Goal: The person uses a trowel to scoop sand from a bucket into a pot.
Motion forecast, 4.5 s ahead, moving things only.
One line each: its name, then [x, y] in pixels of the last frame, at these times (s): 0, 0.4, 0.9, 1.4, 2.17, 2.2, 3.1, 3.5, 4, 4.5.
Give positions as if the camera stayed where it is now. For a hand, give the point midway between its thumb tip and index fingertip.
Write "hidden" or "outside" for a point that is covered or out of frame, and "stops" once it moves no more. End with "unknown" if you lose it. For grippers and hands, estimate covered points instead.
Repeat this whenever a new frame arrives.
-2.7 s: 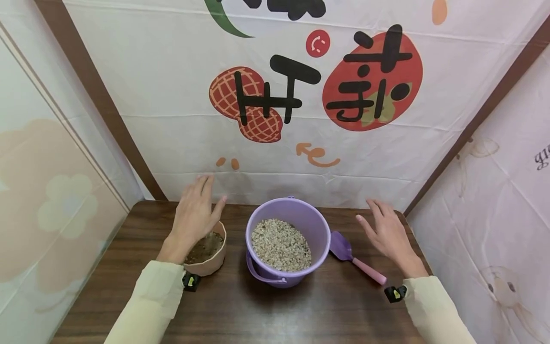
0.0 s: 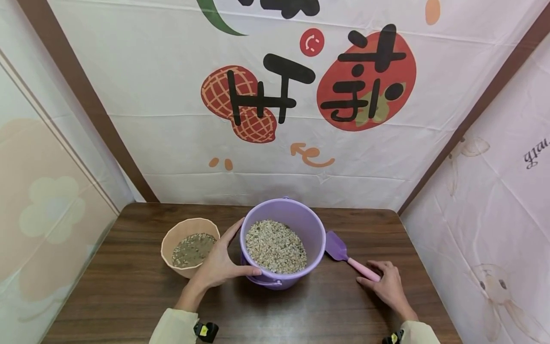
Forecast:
purple trowel with pink handle: [347, 259] [347, 259] [347, 259] [347, 257] [350, 256] [350, 256] [361, 237] [363, 229] [360, 220] [345, 222]
right hand: [352, 270] [351, 270] [349, 269] [352, 265] [353, 262] [353, 262] [368, 246] [372, 238] [368, 230] [355, 230]

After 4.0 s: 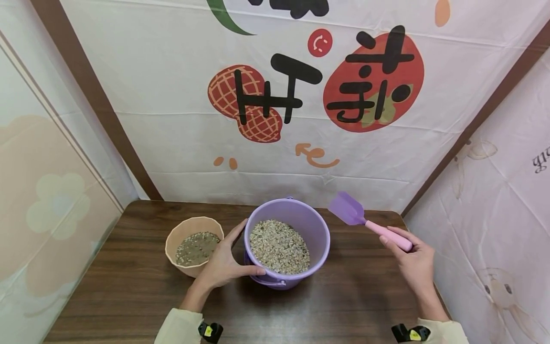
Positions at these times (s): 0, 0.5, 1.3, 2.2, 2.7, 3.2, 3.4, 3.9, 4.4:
purple trowel with pink handle: [365, 222] [350, 223] [329, 232] [312, 245] [306, 245] [301, 243] [299, 241] [295, 243] [292, 242]
right hand: [373, 232] [360, 232] [336, 235] [315, 247] [309, 247] [303, 244] [300, 242] [295, 243] [293, 242]

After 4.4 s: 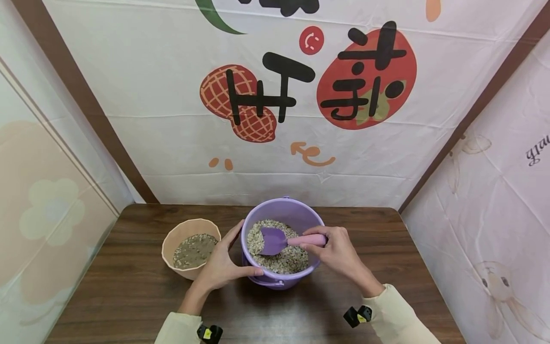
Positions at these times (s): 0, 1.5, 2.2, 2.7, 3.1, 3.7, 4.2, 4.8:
purple trowel with pink handle: [289, 242] [304, 232] [305, 229] [306, 230] stops
right hand: [290, 242] [312, 236] stops

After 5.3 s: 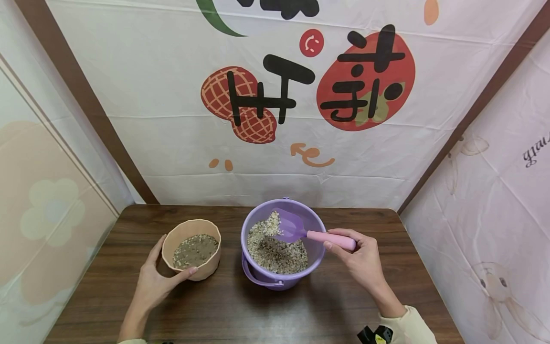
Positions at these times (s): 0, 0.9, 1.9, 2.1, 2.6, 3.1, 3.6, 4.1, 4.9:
purple trowel with pink handle: [307, 234] [290, 219] [245, 213] [240, 215] [224, 220] [213, 225] [210, 230] stops
right hand: [315, 238] [300, 222] [253, 213] [246, 215] [229, 218] [215, 221] [210, 225] [208, 230] [208, 233]

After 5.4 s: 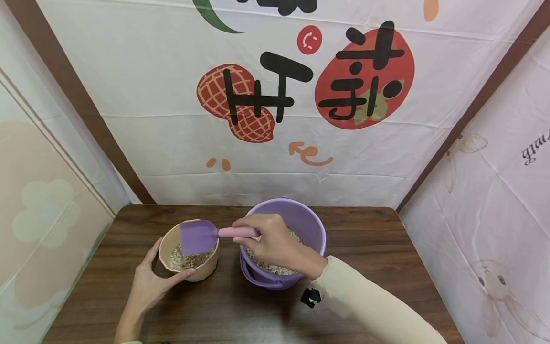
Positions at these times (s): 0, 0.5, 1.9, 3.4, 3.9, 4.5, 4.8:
purple trowel with pink handle: [217, 233] [239, 229] [299, 231] [307, 235] stops
left hand: [165, 251] [165, 251] [165, 251] [166, 246] [197, 245] [225, 245] [231, 245]
right hand: [221, 233] [246, 232] [307, 235] [314, 240] stops

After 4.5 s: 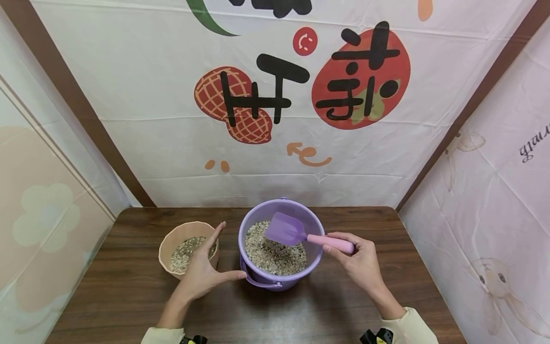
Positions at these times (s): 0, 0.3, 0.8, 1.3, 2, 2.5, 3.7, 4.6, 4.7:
purple trowel with pink handle: [307, 237] [307, 237] [307, 237] [308, 238] [311, 233] [309, 235] [296, 244] [292, 245] [291, 245]
left hand: [224, 246] [230, 246] [234, 246] [239, 247] stops
right hand: [314, 241] [314, 241] [313, 241] [314, 241] [315, 234] [311, 234] [296, 240] [292, 241] [292, 241]

